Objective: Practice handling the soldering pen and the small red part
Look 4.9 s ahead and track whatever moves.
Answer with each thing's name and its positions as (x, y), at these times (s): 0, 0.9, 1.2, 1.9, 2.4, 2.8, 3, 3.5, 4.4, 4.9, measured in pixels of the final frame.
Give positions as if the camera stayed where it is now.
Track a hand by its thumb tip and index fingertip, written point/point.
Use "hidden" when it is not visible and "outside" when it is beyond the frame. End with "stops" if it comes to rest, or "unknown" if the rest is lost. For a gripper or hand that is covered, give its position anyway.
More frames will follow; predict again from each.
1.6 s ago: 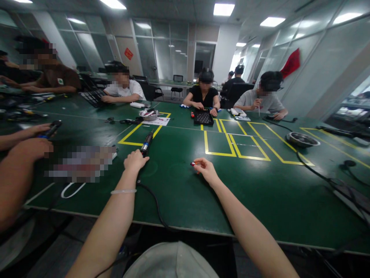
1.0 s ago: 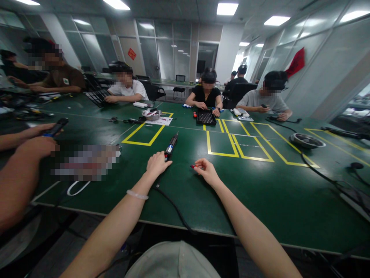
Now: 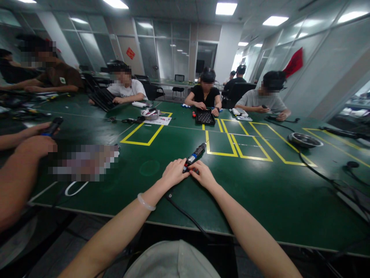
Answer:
black and blue corded soldering pen: (194, 157) (197, 155) (188, 151) (150, 143) (154, 142) (154, 142) (154, 142) (154, 142) (154, 142) (152, 145)
small red part: (188, 168) hidden hidden hidden (151, 147) (192, 164) (194, 165) (193, 165) stops
left hand: (189, 172)/(188, 161) (191, 169)/(187, 164) (182, 165)/(178, 158) (152, 153)/(143, 149) (157, 150)/(155, 149) (192, 164)/(195, 163) (195, 167)/(198, 164) (193, 168)/(192, 166) (163, 149)/(159, 143) (155, 157)/(147, 153)
right hand: (191, 172)/(188, 169) (193, 167)/(190, 166) (196, 166)/(193, 167) (195, 168)/(192, 169) (195, 167)/(192, 169) (194, 164)/(193, 168) (194, 166)/(195, 167) (194, 165)/(195, 166) (194, 170)/(194, 166) (194, 171)/(194, 167)

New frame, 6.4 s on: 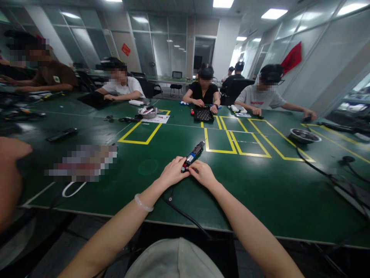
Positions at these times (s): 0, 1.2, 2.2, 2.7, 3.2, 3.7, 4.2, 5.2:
black and blue corded soldering pen: (193, 156) (149, 142) (146, 143) (146, 143) (146, 143) (146, 143) (146, 143) (167, 146)
small red part: (187, 168) hidden (161, 149) (193, 160) (191, 163) (192, 163) (190, 165) (189, 166)
left hand: (189, 172)/(189, 161) (150, 153)/(144, 150) (162, 151)/(163, 149) (193, 161)/(198, 157) (188, 159)/(192, 159) (192, 166)/(192, 164) (179, 154)/(182, 156) (170, 161)/(164, 155)
right hand: (189, 169)/(188, 171) (192, 168)/(191, 170) (192, 168)/(190, 171) (193, 163)/(194, 163) (194, 164)/(195, 162) (193, 165)/(194, 162) (192, 167)/(192, 164) (191, 168)/(193, 166)

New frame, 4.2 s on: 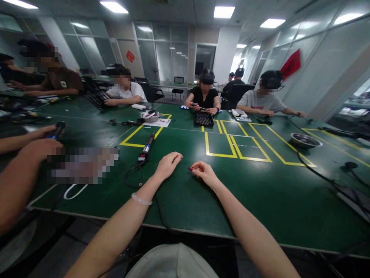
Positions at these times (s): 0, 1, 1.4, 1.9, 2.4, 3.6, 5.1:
black and blue corded soldering pen: (147, 147) (168, 150) (186, 157) (190, 159) (191, 156) (149, 146) (147, 148)
left hand: (180, 157)/(183, 159) (171, 164)/(165, 158) (185, 173)/(181, 165) (187, 176)/(186, 166) (188, 171)/(185, 162) (148, 160)/(145, 155) (193, 169)/(193, 167)

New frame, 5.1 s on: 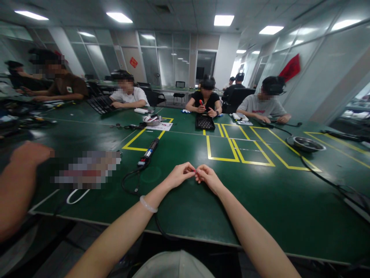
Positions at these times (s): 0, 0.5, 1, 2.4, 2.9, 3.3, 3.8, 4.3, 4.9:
black and blue corded soldering pen: (149, 153) (149, 153) (150, 151) (196, 163) (196, 164) (196, 163) (193, 160) (159, 152) (149, 150)
small red part: (195, 171) (194, 170) (193, 170) (190, 176) hidden hidden hidden hidden hidden
left hand: (195, 173)/(195, 172) (180, 162)/(178, 158) (150, 164)/(146, 160) (190, 180)/(189, 171) (190, 180)/(189, 170) (192, 179)/(189, 171) (188, 175)/(184, 169) (157, 164)/(151, 159) (148, 162)/(144, 161)
right hand: (197, 170)/(197, 172) (196, 172)/(196, 170) (196, 173)/(195, 171) (192, 179)/(191, 178) (192, 179)/(190, 178) (191, 178)/(189, 178) (195, 175)/(193, 175) stops

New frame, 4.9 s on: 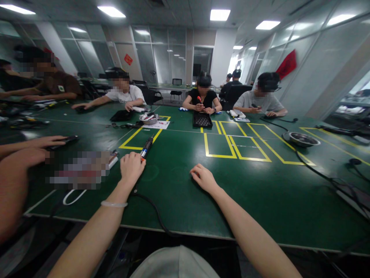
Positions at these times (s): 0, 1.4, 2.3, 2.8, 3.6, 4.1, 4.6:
black and blue corded soldering pen: (146, 149) (145, 153) (146, 150) (169, 154) (190, 161) (189, 158) (156, 151)
small red part: hidden (192, 168) (191, 168) (190, 170) (185, 174) hidden hidden
left hand: (145, 161)/(141, 160) (192, 171)/(193, 168) (147, 165)/(140, 160) (170, 169)/(165, 162) (186, 178)/(186, 166) (185, 174)/(184, 160) (156, 162)/(151, 154)

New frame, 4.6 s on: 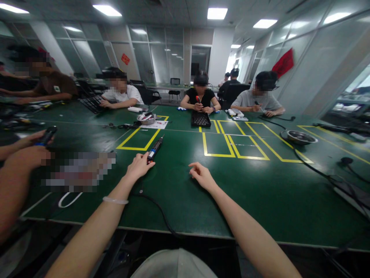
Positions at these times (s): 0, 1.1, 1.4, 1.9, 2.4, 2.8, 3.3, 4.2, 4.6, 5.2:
black and blue corded soldering pen: (154, 151) (141, 152) (141, 152) (141, 152) (141, 152) (141, 152) (142, 149) (182, 157) (187, 161) (188, 159)
small red part: hidden (163, 154) (191, 166) (190, 169) (192, 167) (191, 168) (189, 168) (185, 172) stops
left hand: (154, 162)/(149, 154) (162, 156)/(164, 155) (191, 165)/(196, 164) (189, 163)/(193, 159) (193, 169)/(192, 169) (187, 164)/(189, 162) (143, 162)/(137, 158) (180, 175)/(178, 164) (184, 178)/(184, 167) (184, 173)/(182, 164)
right hand: (191, 172)/(189, 168) (191, 172)/(189, 169) (193, 166)/(192, 170) (193, 167)/(193, 168) (193, 167)/(194, 166) (193, 168)/(193, 167) (191, 171)/(192, 167) (188, 174)/(188, 173) (185, 176)/(185, 176) (187, 172)/(184, 173)

